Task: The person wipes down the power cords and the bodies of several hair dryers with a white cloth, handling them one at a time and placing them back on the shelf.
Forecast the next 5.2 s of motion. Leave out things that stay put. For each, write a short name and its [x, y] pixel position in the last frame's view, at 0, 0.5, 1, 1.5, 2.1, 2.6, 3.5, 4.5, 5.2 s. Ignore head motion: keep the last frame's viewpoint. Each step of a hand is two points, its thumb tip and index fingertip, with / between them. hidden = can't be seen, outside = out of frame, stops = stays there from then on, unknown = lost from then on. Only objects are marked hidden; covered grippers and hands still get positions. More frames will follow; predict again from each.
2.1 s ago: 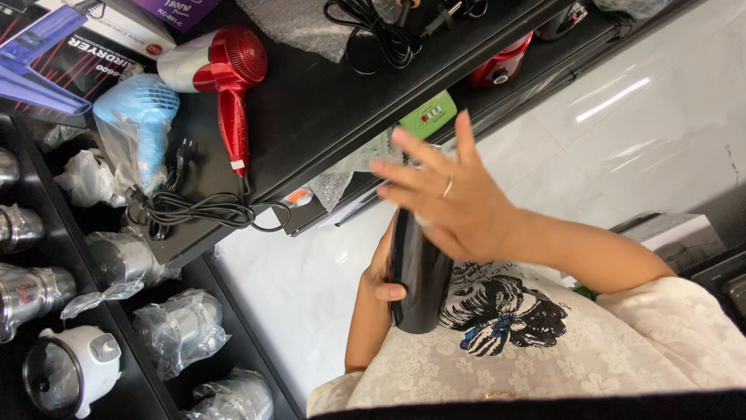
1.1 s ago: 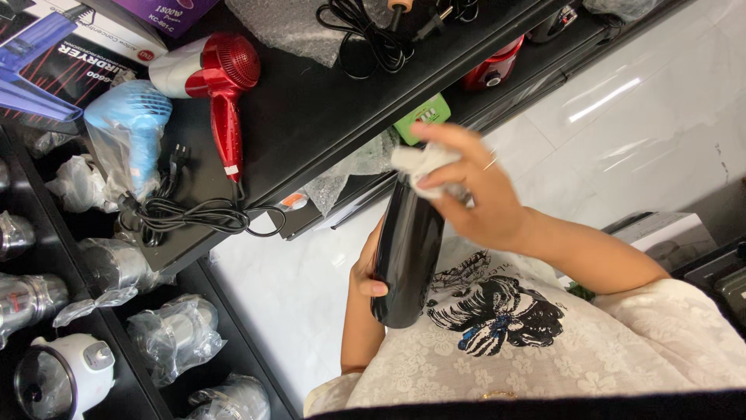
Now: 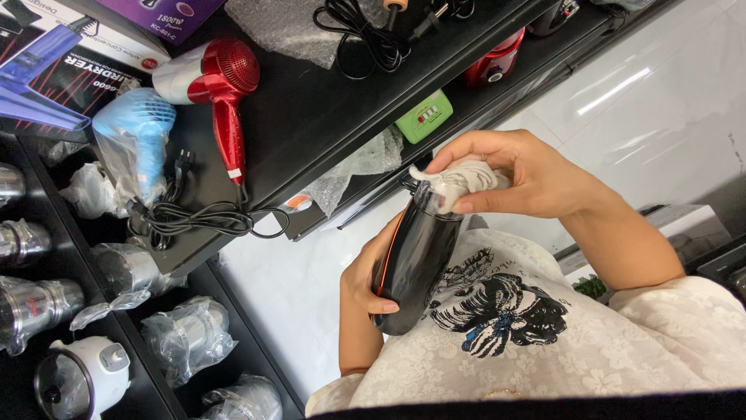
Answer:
black hair dryer with orange stripe: [420, 254] [424, 258] [409, 245] [405, 227] [428, 197] [454, 162] [460, 211] [457, 191] [471, 213]
white cloth: [464, 181] [487, 179] [453, 171] [415, 149] [450, 139] [456, 193] [461, 128] [480, 178] [502, 152]
left hand: [392, 308]/[414, 208] [393, 304]/[422, 212] [378, 283]/[413, 202] [371, 238]/[420, 174] [383, 191]/[424, 153] [403, 194]/[460, 171] [455, 248]/[446, 165] [470, 260]/[431, 177] [491, 263]/[435, 174]
right hand: [461, 209]/[437, 172] [474, 215]/[452, 178] [438, 207]/[430, 177] [431, 168]/[404, 147] [431, 166]/[411, 141] [409, 257]/[375, 239] [450, 134]/[425, 93] [442, 232]/[400, 195] [475, 141]/[461, 126]

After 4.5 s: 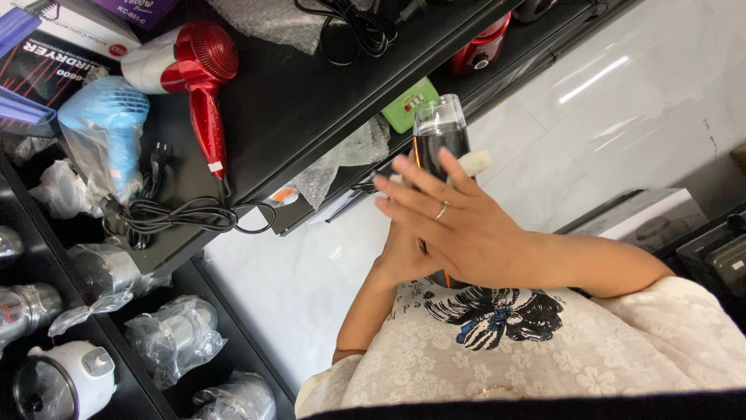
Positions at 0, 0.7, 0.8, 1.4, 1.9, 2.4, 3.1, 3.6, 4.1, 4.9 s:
black hair dryer with orange stripe: [445, 181] [460, 203] [467, 228] [427, 196] [410, 155] [431, 180] [429, 154] [407, 158] [391, 177] [423, 156]
white cloth: [470, 166] [492, 138] [499, 137] [421, 179] [429, 180] [432, 141] [436, 178] [413, 218] [409, 199] [456, 196]
left hand: [461, 250]/[419, 166] [481, 252]/[423, 163] [487, 258]/[443, 174] [449, 221]/[408, 146] [374, 147]/[412, 126] [398, 149]/[430, 133] [403, 166]/[398, 133] [364, 186]/[432, 124] [348, 217]/[387, 130] [376, 235]/[386, 142]
right hand: [432, 222]/[388, 186] [464, 127]/[449, 112] [429, 171]/[406, 161] [441, 197]/[409, 165] [425, 206]/[399, 178] [423, 156]/[404, 135] [420, 181]/[402, 161] [396, 247]/[365, 228] [400, 263]/[405, 156] [471, 197]/[446, 175]

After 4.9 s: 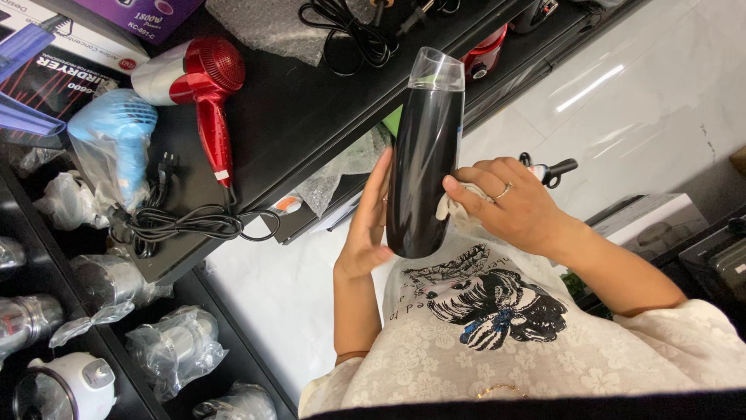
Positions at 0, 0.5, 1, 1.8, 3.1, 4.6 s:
black hair dryer with orange stripe: [424, 161] [432, 162] [438, 163] [432, 168] [407, 149] [397, 140]
white cloth: [457, 201] [478, 176] [415, 203] [445, 125] [435, 184] [414, 178]
left hand: [380, 239]/[388, 149] [448, 234]/[390, 153] [455, 243]/[395, 167] [453, 234]/[398, 156] [425, 222]/[376, 141] [402, 202]/[370, 141]
right hand: [472, 202]/[447, 179] [490, 181]/[485, 147] [436, 185]/[409, 165] [469, 138]/[460, 85] [458, 193]/[452, 153] [432, 205]/[414, 174]

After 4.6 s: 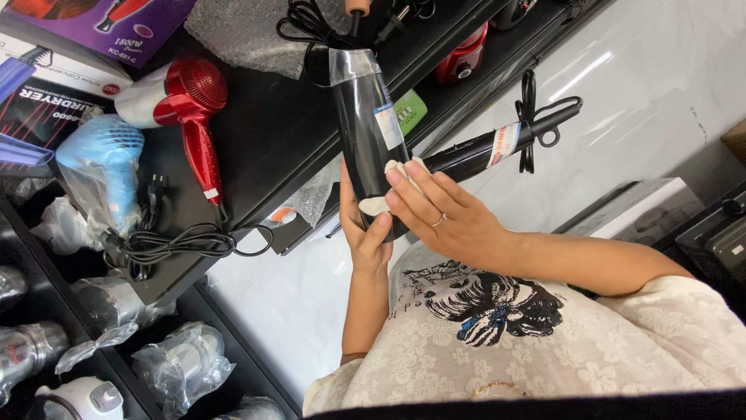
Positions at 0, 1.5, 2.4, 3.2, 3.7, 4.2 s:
black hair dryer with orange stripe: [375, 149] [414, 162] [395, 148] [420, 133] [424, 151] [420, 174]
white cloth: [394, 187] [464, 153] [371, 193] [388, 184] [392, 132] [413, 146]
left hand: [384, 211]/[351, 152] [411, 226]/[389, 161] [348, 198]/[379, 164] [431, 214]/[381, 157] [439, 213]/[379, 158] [447, 212]/[358, 167]
right hand: [415, 211]/[393, 183] [439, 186]/[422, 152] [398, 224]/[368, 201] [404, 187]/[374, 168] [412, 170]/[392, 144] [422, 159]/[411, 130]

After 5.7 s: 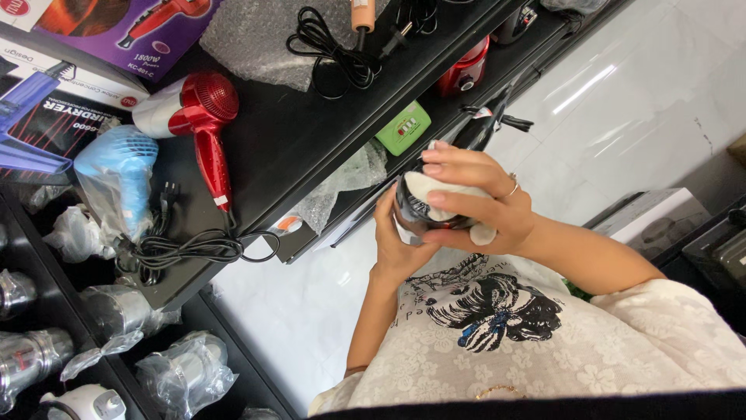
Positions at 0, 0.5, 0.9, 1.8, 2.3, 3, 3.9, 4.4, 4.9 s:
black hair dryer with orange stripe: [429, 208] [419, 209] [411, 218] [371, 203] [365, 200] [365, 203] [364, 207] [367, 212] [363, 204]
white cloth: [449, 196] [410, 223] [409, 207] [383, 189] [371, 171] [392, 201] [363, 176] [372, 174] [400, 202]
left hand: [448, 232]/[395, 190] [431, 220]/[414, 184] [442, 235]/[398, 184] [379, 230]/[378, 185] [374, 226]/[373, 181] [357, 226]/[374, 180] [392, 234]/[387, 179] [386, 250]/[381, 178] [373, 246]/[387, 182]
right hand: [425, 239]/[434, 188] [402, 271]/[396, 252] [428, 226]/[413, 204] [414, 228]/[384, 207] [405, 219]/[372, 199] [417, 240]/[390, 215] [390, 228]/[367, 197] [393, 223]/[370, 184] [412, 233]/[396, 208]

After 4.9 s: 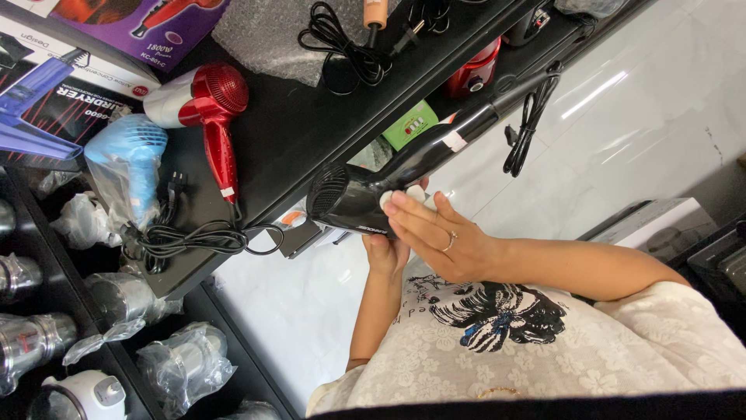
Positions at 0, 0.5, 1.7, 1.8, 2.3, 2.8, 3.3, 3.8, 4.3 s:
black hair dryer with orange stripe: [367, 201] [365, 214] [354, 205] [353, 203] [359, 199] [350, 202] [358, 208] [357, 205] [361, 201]
white cloth: [404, 199] [384, 174] [417, 218] [401, 222] [389, 229] [371, 201] [406, 215] [441, 221] [413, 219]
left hand: [376, 242]/[392, 180] [380, 221]/[395, 192] [339, 244]/[339, 168] [339, 238]/[341, 171] [347, 241]/[387, 184] [353, 237]/[382, 182] [344, 242]/[357, 178] [326, 237]/[336, 169] [346, 230]/[364, 170]
right hand: [416, 231]/[401, 206] [395, 237]/[372, 204] [415, 228]/[415, 199] [398, 269]/[388, 224] [398, 247]/[375, 230] [382, 234]/[356, 216] [423, 233]/[403, 201] [439, 224]/[430, 199] [423, 227]/[406, 213]

